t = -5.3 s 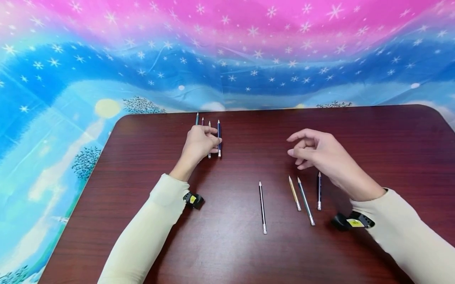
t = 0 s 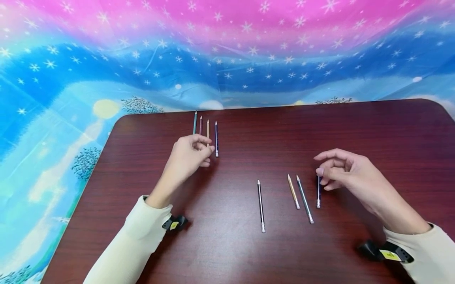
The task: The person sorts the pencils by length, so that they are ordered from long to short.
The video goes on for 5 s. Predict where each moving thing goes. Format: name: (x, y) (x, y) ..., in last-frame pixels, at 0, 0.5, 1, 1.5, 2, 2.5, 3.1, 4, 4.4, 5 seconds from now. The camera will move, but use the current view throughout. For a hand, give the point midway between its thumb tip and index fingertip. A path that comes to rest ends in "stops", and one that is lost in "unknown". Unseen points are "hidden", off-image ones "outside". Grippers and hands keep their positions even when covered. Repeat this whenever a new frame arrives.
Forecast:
black pencil: (261, 206) (261, 206) (261, 206) (261, 206) (261, 206) (261, 205) (256, 204) (253, 202) (253, 202) (249, 194)
left hand: (216, 146) (231, 170) (245, 186) (255, 195) (261, 196) (264, 195) (265, 196) (262, 195) (261, 196) (255, 189)
right hand: (318, 165) (316, 173) (312, 181) (312, 185) (304, 192) (302, 194) (301, 193) (301, 191) stops

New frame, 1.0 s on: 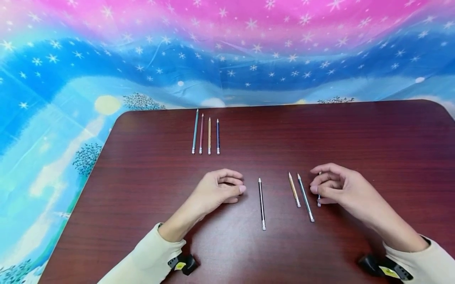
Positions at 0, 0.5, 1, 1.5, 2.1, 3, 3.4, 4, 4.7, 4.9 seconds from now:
black pencil: (262, 204) (262, 204) (262, 204) (262, 203) (258, 202) (254, 200) (255, 200) (251, 192) (236, 158) (234, 149)
left hand: (247, 184) (256, 193) (263, 194) (265, 193) (266, 194) (264, 193) (262, 194) (256, 188) (239, 152) (237, 143)
right hand: (314, 180) (313, 184) (306, 191) (303, 192) (302, 192) (303, 190) (305, 189) (306, 189) (307, 185) (308, 185)

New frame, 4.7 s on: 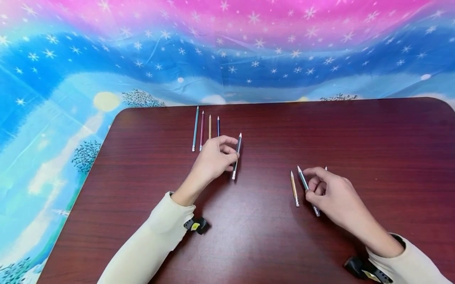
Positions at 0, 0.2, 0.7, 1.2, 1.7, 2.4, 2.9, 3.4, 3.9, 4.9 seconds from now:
black pencil: (237, 156) (235, 148) (231, 136) stops
left hand: (240, 150) (238, 141) (233, 130) (233, 127) (231, 128) stops

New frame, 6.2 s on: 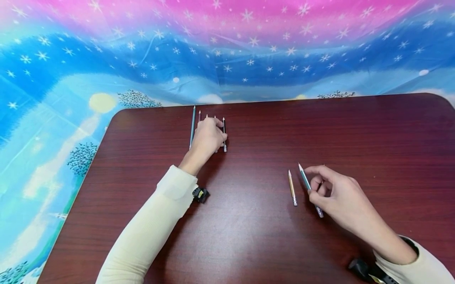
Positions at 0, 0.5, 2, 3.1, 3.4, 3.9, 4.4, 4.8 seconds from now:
short teal pencil: (310, 190) (310, 190) (279, 152) (241, 135) (238, 134) stops
right hand: (311, 184) (312, 183) (280, 146) (243, 131) (240, 129) stops

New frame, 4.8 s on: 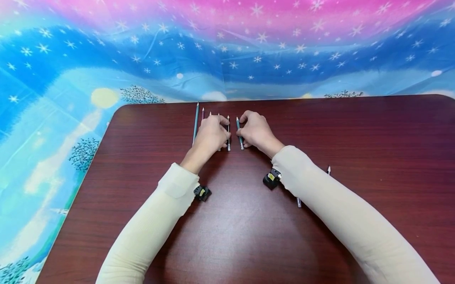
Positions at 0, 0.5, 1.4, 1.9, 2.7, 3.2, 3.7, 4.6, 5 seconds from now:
left hand: (231, 128) (232, 128) (232, 128) (231, 128) (232, 128) (232, 125) (238, 127) (272, 169) (292, 182)
right hand: (241, 128) (242, 128) (243, 128) (242, 127) (243, 128) (244, 127) (261, 126) (320, 155) (332, 162)

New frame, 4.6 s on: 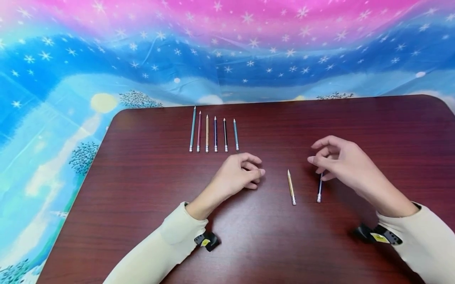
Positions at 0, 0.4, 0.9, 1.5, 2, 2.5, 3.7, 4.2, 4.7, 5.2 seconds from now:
short yellow pencil: (291, 187) (291, 187) (291, 187) (286, 184) (283, 183) (282, 184) (270, 172) (242, 164) (226, 157) (223, 152)
short dark blue pencil: (321, 185) (321, 185) (321, 185) (321, 185) (314, 180) (310, 181) (306, 173) (281, 160) (258, 142) (248, 134)
left hand: (266, 168) (286, 180) (292, 180) (291, 180) (293, 181) (294, 181) (278, 174) (251, 161) (232, 153) (227, 150)
right hand: (312, 154) (323, 160) (325, 168) (323, 173) (322, 175) (319, 176) (313, 169) (289, 156) (266, 139) (253, 131)

